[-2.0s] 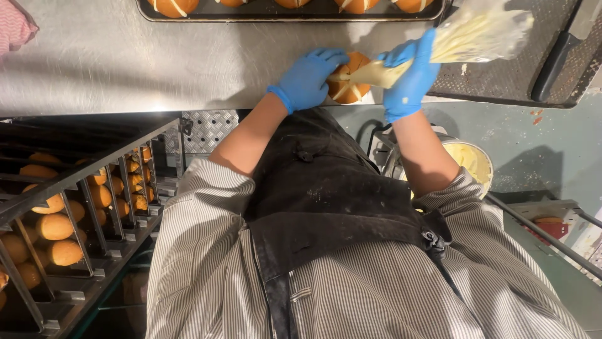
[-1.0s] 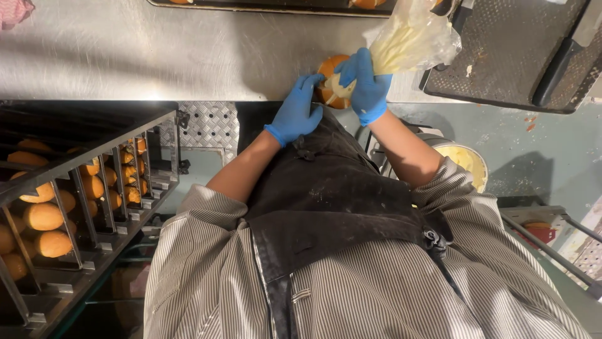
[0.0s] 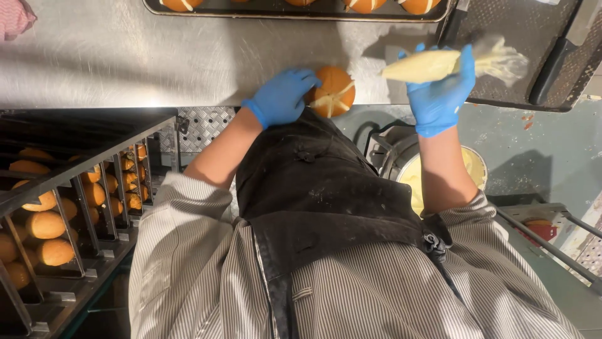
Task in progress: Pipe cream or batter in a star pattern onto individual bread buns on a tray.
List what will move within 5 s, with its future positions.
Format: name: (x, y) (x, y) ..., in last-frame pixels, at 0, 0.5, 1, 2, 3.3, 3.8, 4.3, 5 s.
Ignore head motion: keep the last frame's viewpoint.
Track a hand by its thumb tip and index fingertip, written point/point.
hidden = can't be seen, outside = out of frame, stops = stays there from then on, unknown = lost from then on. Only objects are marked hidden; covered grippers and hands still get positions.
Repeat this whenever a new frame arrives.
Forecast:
piping bag of cream: (447, 64) (457, 49) (430, 36) (449, 39) (402, 46) (416, 44) (444, 93) (451, 188)
round scored bun: (332, 90) (338, 75) (346, 65) (349, 63) (342, 75) (342, 75) (352, 69) outside
left hand: (298, 98)/(317, 86) (314, 105)/(318, 65) (326, 108)/(333, 76) (318, 78)/(337, 53) (322, 102)/(311, 83) (322, 97)/(324, 81) (341, 84)/(338, 75) unknown
right hand: (471, 48)/(449, 49) (489, 29)/(470, 36) (403, 33)/(386, 52) (458, 21)/(437, 47) (371, 48)/(363, 61) (393, 43)/(376, 63) (483, 81)/(462, 77) (481, 193)/(463, 185)

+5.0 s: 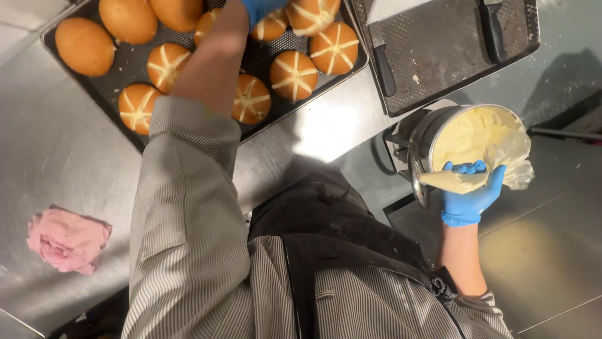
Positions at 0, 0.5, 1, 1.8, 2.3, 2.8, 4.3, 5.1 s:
piping bag of cream: (475, 177) (474, 198) (468, 163) (436, 106) (372, 127) (469, 149) (447, 88) (436, 93)
round scored bun: (318, 55) outside outside outside outside outside hidden hidden
round scored bun: (85, 46) (85, 46) (85, 46) (266, 161) (285, 170) (285, 170) (309, 153) (309, 154)
right hand: (507, 168)/(483, 170) (506, 192)/(481, 191) (495, 153)/(471, 161) (438, 101)/(414, 115) (354, 145)/(345, 125) (398, 121)/(404, 99) (464, 57)/(455, 64) (447, 65)/(436, 73)

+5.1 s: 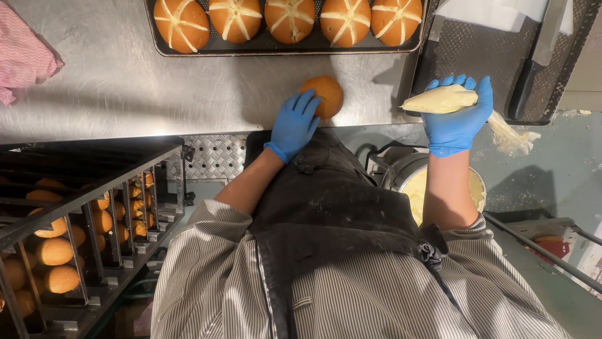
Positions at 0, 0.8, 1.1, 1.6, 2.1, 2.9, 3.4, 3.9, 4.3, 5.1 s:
piping bag of cream: (463, 102) (458, 99) (434, 93) (383, 95) (378, 97) (423, 82) (402, 88) (432, 95) (402, 97) (428, 86)
round scored bun: (322, 97) (329, 89) (330, 89) (327, 91) (325, 92) (329, 104) (334, 110) (345, 108) stops
left hand: (316, 119)/(318, 98) (329, 121)/(319, 93) (331, 123)/(320, 96) (325, 128)/(317, 103) (308, 130)/(313, 114) (310, 121)/(318, 104) (315, 127)/(321, 106) (323, 126)/(334, 110) (320, 133)/(330, 114) (327, 120)/(347, 96)
right hand: (488, 78)/(473, 83) (469, 74)/(450, 77) (443, 63)/(430, 73) (352, 65)/(345, 85) (346, 64)/(337, 88) (417, 59)/(406, 66) (379, 71)/(370, 84) (417, 73)/(404, 86) (363, 83)/(356, 98) (410, 68)/(397, 88)

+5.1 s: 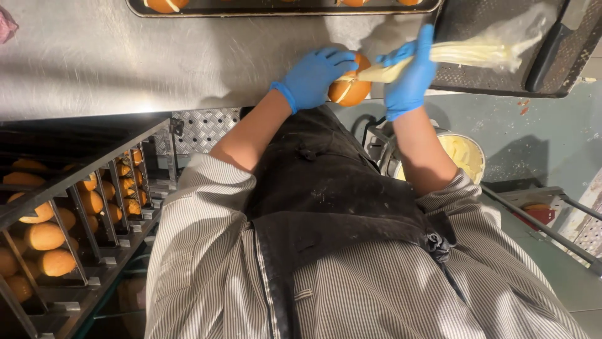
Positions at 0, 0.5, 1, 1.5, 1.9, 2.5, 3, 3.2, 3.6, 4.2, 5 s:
piping bag of cream: (444, 54) (462, 83) (462, 65) (411, 19) (389, 18) (443, 10) (468, 44) (450, 39) (414, 38) (392, 34) (475, 63)
round scored bun: (349, 79) (337, 90) (342, 52) (339, 54) (334, 55) (342, 52) (345, 66) (344, 67) (342, 65) (339, 65) (340, 72)
left hand: (328, 92)/(352, 65) (313, 101)/(328, 80) (324, 80)/(328, 52) (324, 84)/(331, 63) (319, 94)/(325, 72) (311, 65)/(333, 40) (316, 94)/(322, 64) (317, 97)/(325, 74) (320, 104)/(328, 69) (314, 110)/(319, 79) (312, 99)/(324, 78)
right hand: (424, 32)/(408, 55) (486, 55)/(463, 74) (474, 37)/(455, 51) (378, 9)/(368, 37) (345, 15)/(341, 39) outside/(412, 13) (460, 28)/(439, 52) (435, 22)/(416, 49) (384, 28)/(372, 51) (358, 29)/(352, 48) (494, 40)/(469, 53)

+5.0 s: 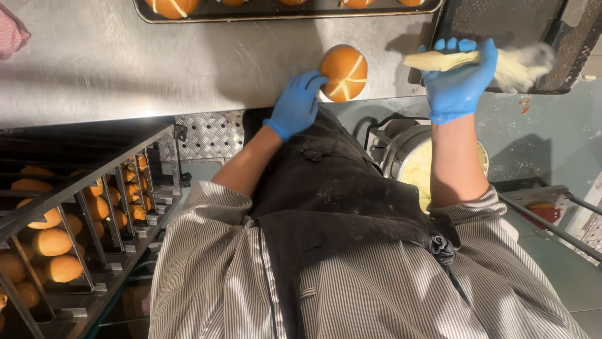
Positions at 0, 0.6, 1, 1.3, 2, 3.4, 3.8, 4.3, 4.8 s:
piping bag of cream: (475, 61) (418, 51) (392, 56) (389, 56) (497, 61) (443, 44) (410, 46) (394, 45) (452, 39)
left hand: (314, 100)/(326, 79) (320, 117)/(325, 88) (320, 123)/(325, 91) (317, 122)/(318, 92) (314, 84)/(331, 69) (327, 113)/(336, 94) (328, 114)/(340, 97) (320, 110)/(319, 90) (322, 94)/(315, 76)
right hand: (493, 38)/(469, 52) (393, 48)/(378, 74) (353, 56)/(347, 72) (353, 56)/(346, 73) (491, 48)/(460, 76) (423, 33)/(409, 60) (374, 45)/(365, 62) (358, 47)/(354, 64) (433, 28)/(413, 55)

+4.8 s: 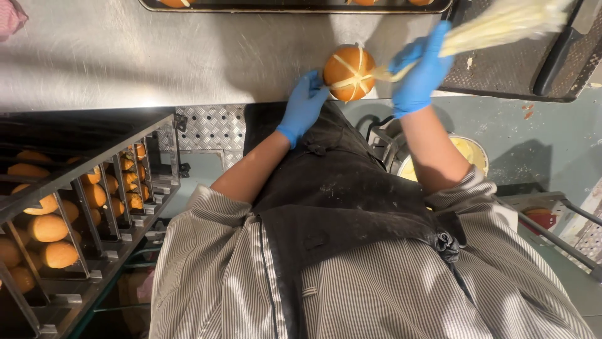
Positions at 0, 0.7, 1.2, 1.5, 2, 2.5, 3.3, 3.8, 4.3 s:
piping bag of cream: (461, 40) (534, 119) (502, 136) (456, 149) (448, 174) (441, 204) (480, 218) (477, 217) (499, 231)
round scored bun: (349, 73) (360, 62) outside outside outside outside hidden hidden hidden
left hand: (326, 90)/(320, 72) (347, 58)/(348, 42) outside outside outside (463, 225)/(485, 202) (493, 210)/(481, 210) (491, 191)/(485, 200) (533, 219)/(527, 223)
right hand: (442, 28)/(420, 55) (534, 104)/(496, 122) (515, 127)/(478, 137) (485, 148)/(449, 153) (445, 158)/(418, 158) (414, 190)/(423, 192) (471, 235)/(466, 229) (465, 249)/(470, 242) (488, 262)/(492, 238)

